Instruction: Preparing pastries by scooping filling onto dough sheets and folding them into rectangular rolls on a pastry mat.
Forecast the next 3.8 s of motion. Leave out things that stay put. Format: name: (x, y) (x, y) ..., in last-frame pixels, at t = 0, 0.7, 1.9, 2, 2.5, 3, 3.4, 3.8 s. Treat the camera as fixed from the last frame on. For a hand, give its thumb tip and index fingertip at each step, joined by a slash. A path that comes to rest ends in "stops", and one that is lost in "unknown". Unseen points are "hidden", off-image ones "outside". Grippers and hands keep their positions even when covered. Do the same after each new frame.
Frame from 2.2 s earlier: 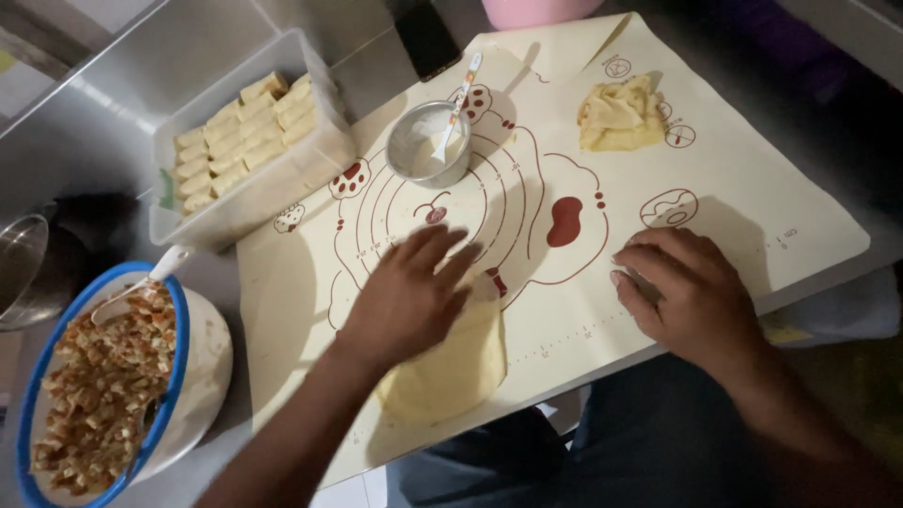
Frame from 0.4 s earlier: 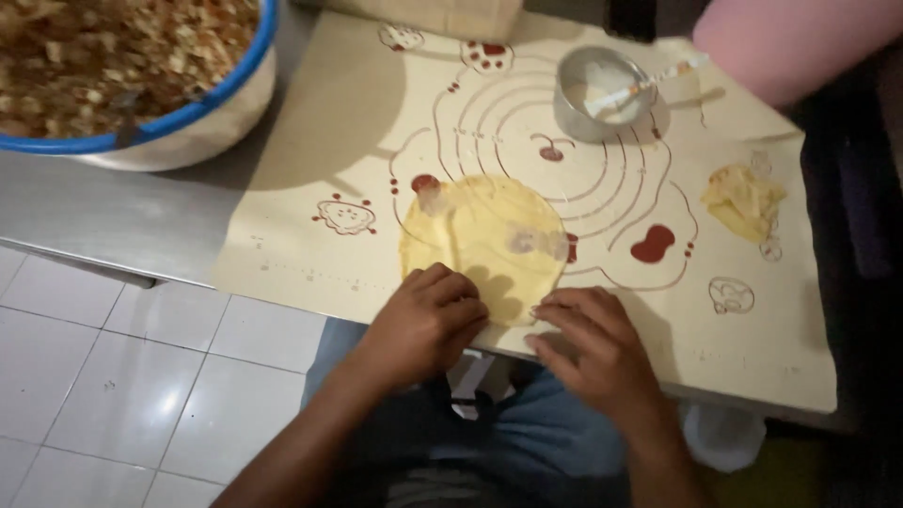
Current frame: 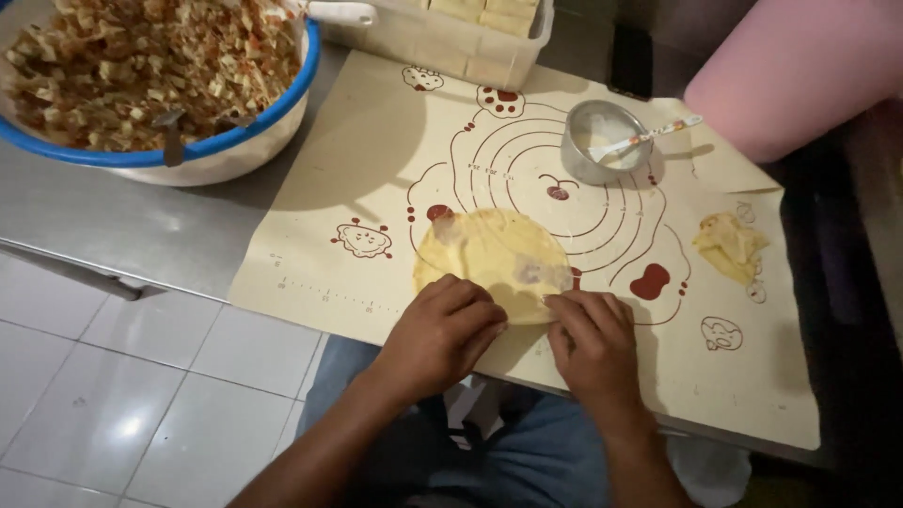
round yellow dough sheet: (492, 265) (496, 281) (514, 290) (510, 293) (237, 185) stops
metal spoon with broad handle: (171, 134) (171, 134) (171, 134) (171, 134) (171, 134) (41, 16) outside outside
metal spoon with thin handle: (234, 120) (234, 120) (234, 120) (234, 120) (234, 120) (171, 47) outside (89, 14)
left hand: (506, 323)/(504, 317) (448, 302)/(448, 259) (533, 278)/(530, 219) (540, 272)/(537, 216) (378, 218)/(396, 124) (123, 63)/(133, 64) outside outside
right hand: (561, 316)/(548, 299) (576, 331)/(591, 281) (565, 339)/(598, 281) (577, 351)/(605, 293) (459, 241)/(455, 165) (249, 102)/(255, 107) outside (144, 19)/(134, 25)

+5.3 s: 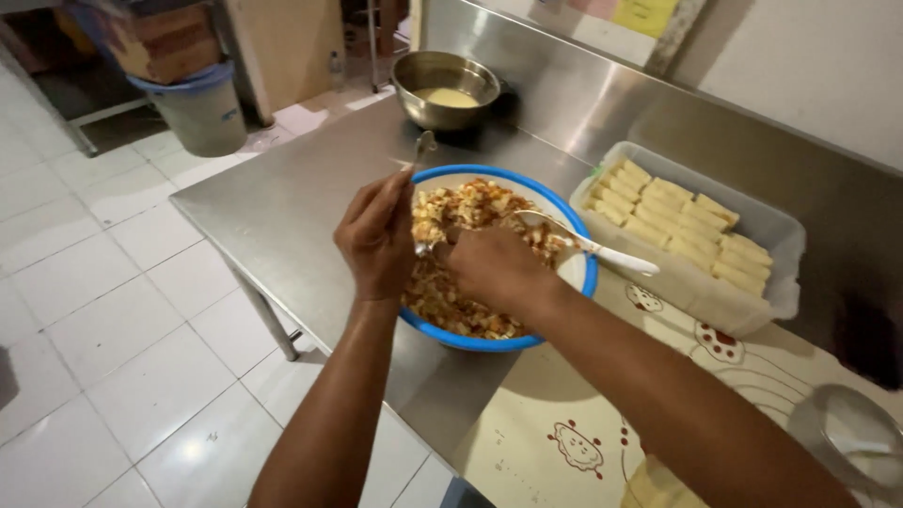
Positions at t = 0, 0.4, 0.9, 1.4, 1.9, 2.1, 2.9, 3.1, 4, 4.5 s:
metal spoon with broad handle: (420, 152) (436, 161) (446, 170) (449, 187) (464, 216) (479, 242) (478, 249) (479, 248) (474, 240) (473, 243)
metal spoon with thin handle: (427, 250) (472, 228) (517, 304) (595, 238) (574, 288) (560, 288) (532, 322) (537, 324) (555, 315) (581, 261)
left hand: (407, 184)/(410, 172) (422, 187)/(425, 176) (428, 188)/(431, 180) (440, 193)/(440, 184) (455, 204)/(458, 204) (468, 216)/(469, 221) (473, 222)/(475, 229) (474, 222)/(476, 229) (465, 218)/(468, 222) (463, 220)/(466, 224)
right hand: (456, 271)/(466, 274) (501, 238)/(494, 239) (534, 299)/(518, 297) (619, 250)/(604, 245) (602, 308)/(593, 304) (601, 304)/(582, 292) (570, 321)/(564, 331) (564, 314)/(566, 328) (587, 335)/(572, 330) (631, 288)/(611, 273)

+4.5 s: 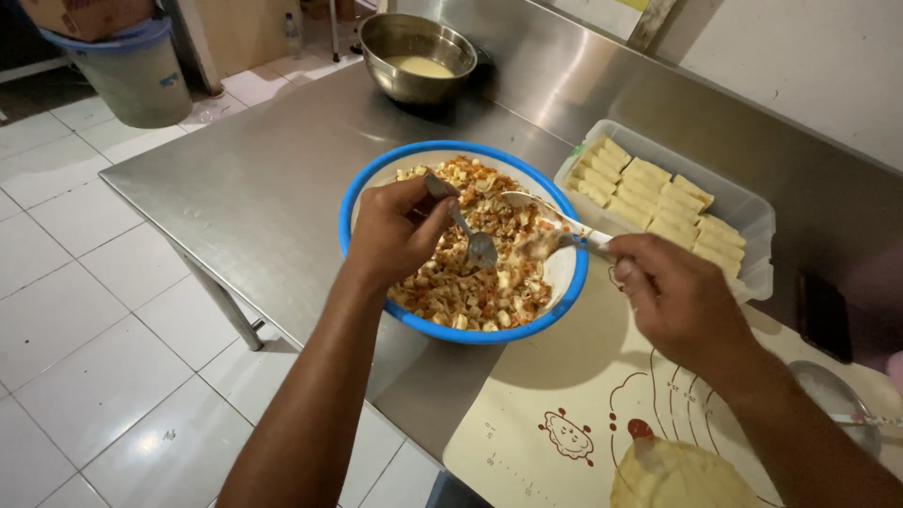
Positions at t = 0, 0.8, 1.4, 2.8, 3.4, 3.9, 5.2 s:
metal spoon with broad handle: (461, 223) (462, 224) (461, 222) (627, 428) outside outside outside
metal spoon with thin handle: (576, 241) (541, 276) (545, 298) outside outside outside outside
left hand: (451, 198)/(454, 202) (453, 196)/(455, 201) (452, 195)/(457, 200) (556, 412)/(556, 415) outside outside outside
right hand: (627, 270)/(606, 254) (582, 280)/(565, 274) (578, 290)/(564, 297) outside outside outside outside

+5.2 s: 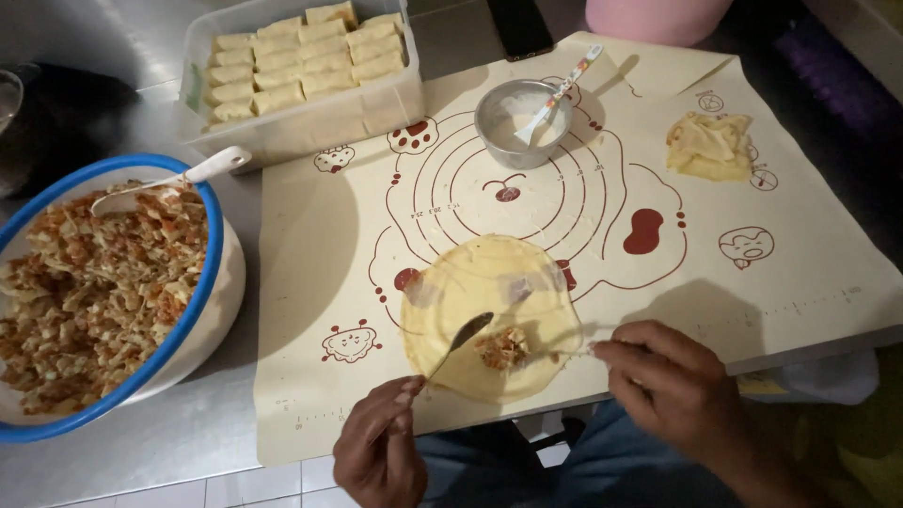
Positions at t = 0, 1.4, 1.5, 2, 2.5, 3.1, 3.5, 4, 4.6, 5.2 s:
metal spoon with broad handle: (442, 363) (461, 392) (462, 392) (440, 385) (445, 389) (453, 385) (366, 307) (308, 193) hidden hidden
metal spoon with thin handle: (567, 353) (563, 330) (566, 336) (588, 323) (604, 327) (597, 310) (546, 337) (589, 147) (137, 280) (175, 302)
left hand: (400, 411)/(409, 401) (408, 450)/(426, 440) (417, 441)/(430, 437) (399, 439)/(411, 435) (396, 443)/(414, 437) (412, 440)/(427, 433) (284, 345)/(312, 348) (274, 199)/(291, 197) (273, 200)/(281, 195) (293, 203)/(284, 184)
right hand: (612, 357)/(598, 348) (615, 340)/(601, 323) (613, 344)/(601, 330) (637, 334)/(627, 318) (650, 330)/(638, 317) (645, 316)/(635, 305) (594, 344)/(581, 327) (644, 118)/(667, 139) (178, 245)/(134, 256) (200, 269)/(186, 283)

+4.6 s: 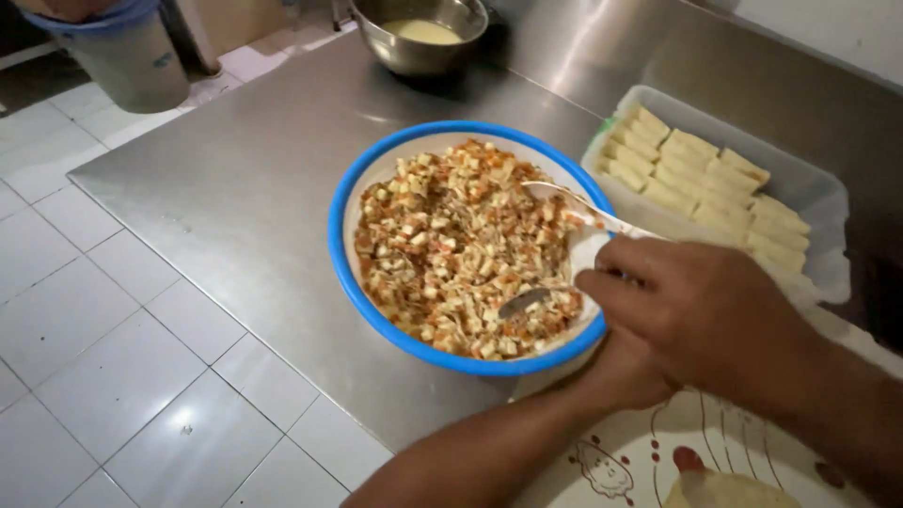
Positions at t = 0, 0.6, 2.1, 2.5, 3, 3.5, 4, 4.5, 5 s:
metal spoon with thin handle: (553, 292) (552, 329) outside outside outside outside outside outside outside
left hand: (677, 314)/(675, 310) (679, 326)/(678, 299) outside outside outside outside outside outside outside
right hand: (619, 302)/(586, 282) (607, 331)/(588, 331) outside outside outside outside outside outside outside

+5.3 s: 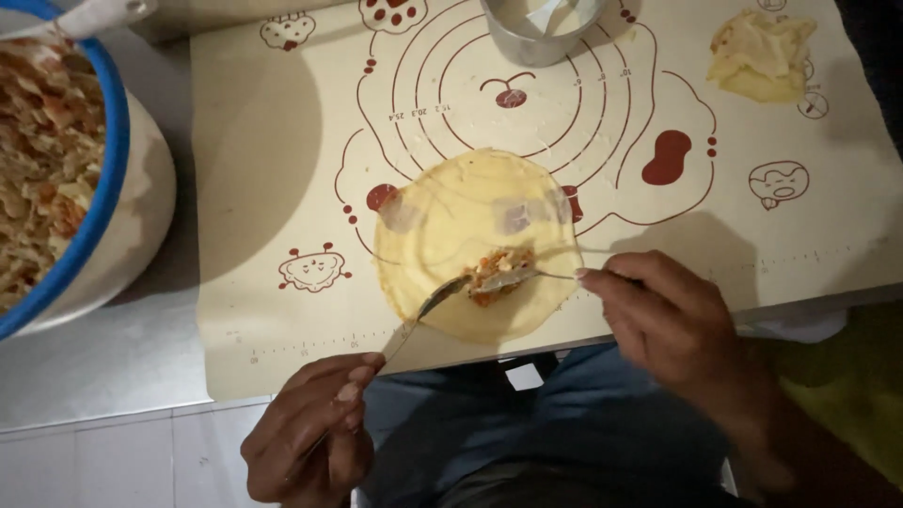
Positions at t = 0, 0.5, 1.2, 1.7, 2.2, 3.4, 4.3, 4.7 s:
round yellow dough sheet: (477, 244) (477, 244) (477, 244) (492, 261) (482, 261) (460, 252) (447, 228) (463, 220)
metal spoon with broad handle: (413, 323) outside outside (8, 283) stops
metal spoon with thin handle: (543, 274) outside hidden hidden hidden (74, 198) stops
left hand: (348, 405)/(353, 393) outside (112, 317)/(137, 262) (579, 224)/(593, 228) (564, 218)/(564, 234) (465, 236)/(475, 242) (378, 257)/(370, 265) (394, 228)/(400, 209)
right hand: (607, 286)/(592, 268) (19, 177)/(68, 191) (432, 199)/(371, 113) (629, 272)/(628, 238) (566, 273)/(584, 237) (509, 315)/(513, 292) (469, 327)/(453, 327) (480, 310)/(476, 318)

